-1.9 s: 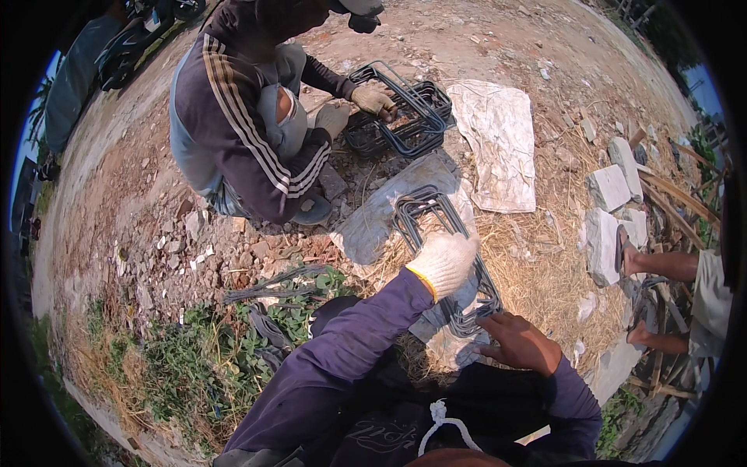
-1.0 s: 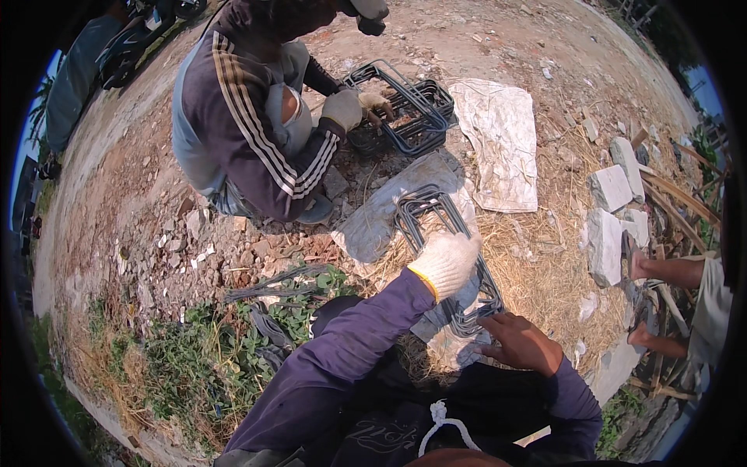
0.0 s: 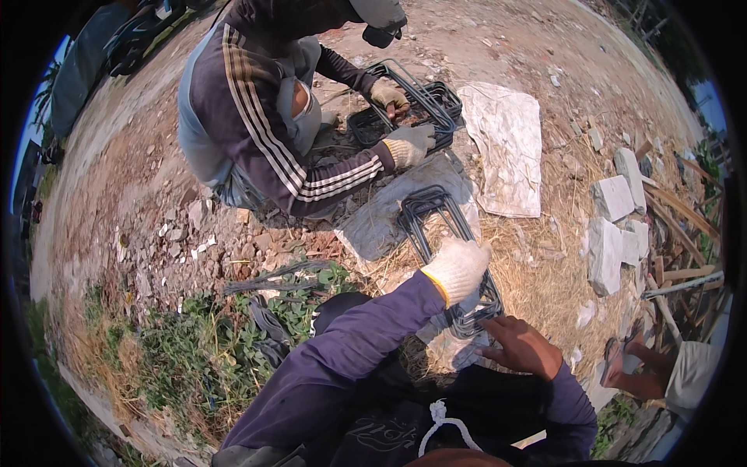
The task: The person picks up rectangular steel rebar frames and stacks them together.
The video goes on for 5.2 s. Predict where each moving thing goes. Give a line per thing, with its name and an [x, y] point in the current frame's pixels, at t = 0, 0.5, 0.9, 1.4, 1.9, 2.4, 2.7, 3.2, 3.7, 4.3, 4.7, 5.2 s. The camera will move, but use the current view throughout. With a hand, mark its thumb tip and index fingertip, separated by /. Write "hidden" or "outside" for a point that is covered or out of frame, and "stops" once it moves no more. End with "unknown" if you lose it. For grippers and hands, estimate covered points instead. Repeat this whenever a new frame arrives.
stack of rectangular steel rebar frames: [451, 258] [451, 259] [451, 260] [448, 258] [445, 259] [431, 264] [437, 260] [437, 262] [451, 258] stops
left hand: [473, 272]/[479, 250] [475, 273]/[481, 248] [474, 271]/[480, 250] [474, 274]/[478, 256] [477, 246]/[475, 218] [491, 219]/[488, 197] [525, 270]/[522, 252] [509, 273]/[509, 246] [481, 279]/[487, 253] stops

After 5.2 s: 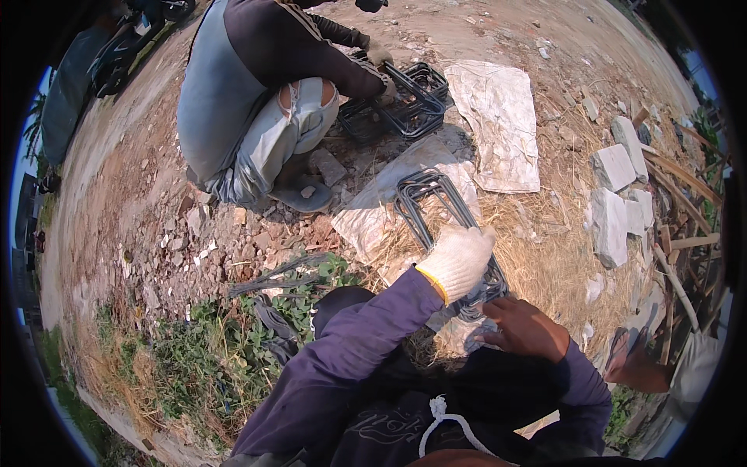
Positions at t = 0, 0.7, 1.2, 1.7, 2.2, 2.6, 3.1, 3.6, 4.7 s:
stack of rectangular steel rebar frames: [453, 241] [446, 241] [447, 241] [452, 239] [444, 243] [433, 247] [435, 245] [433, 244] [461, 238]
left hand: [478, 260]/[483, 237] [485, 261]/[488, 239] [482, 265]/[488, 241] [477, 263]/[483, 240] [482, 264]/[485, 243] [502, 269]/[495, 253] [512, 262]/[508, 252] [510, 262]/[506, 253] [469, 316]/[496, 276]
right hand: [486, 336]/[482, 309] [485, 335]/[484, 305] [484, 336]/[484, 305] [484, 337]/[483, 307] [489, 340]/[485, 309] [492, 342]/[483, 311] [495, 336]/[486, 306] [493, 334]/[484, 305] [466, 354]/[460, 338]

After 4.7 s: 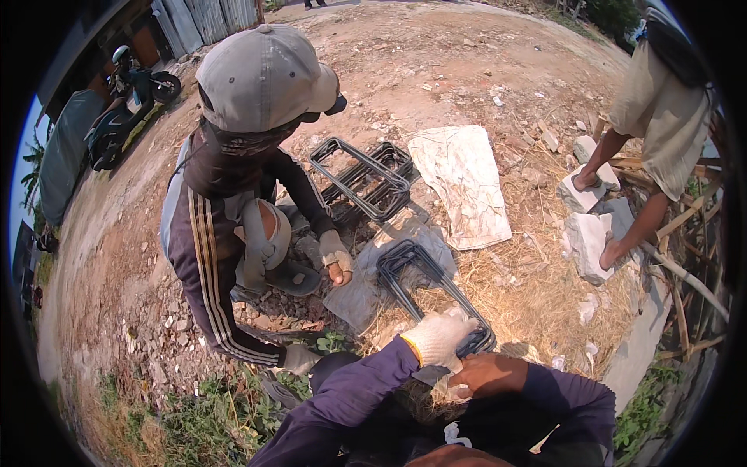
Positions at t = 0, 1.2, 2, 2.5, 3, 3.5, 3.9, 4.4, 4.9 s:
stack of rectangular steel rebar frames: [434, 298] [456, 307] stops
left hand: [452, 363]/[470, 324] [454, 361]/[468, 314] [461, 346]/[464, 305] [464, 346]/[467, 305] stops
right hand: [458, 397]/[451, 384] [440, 410]/[427, 387] [439, 386]/[441, 371] stops

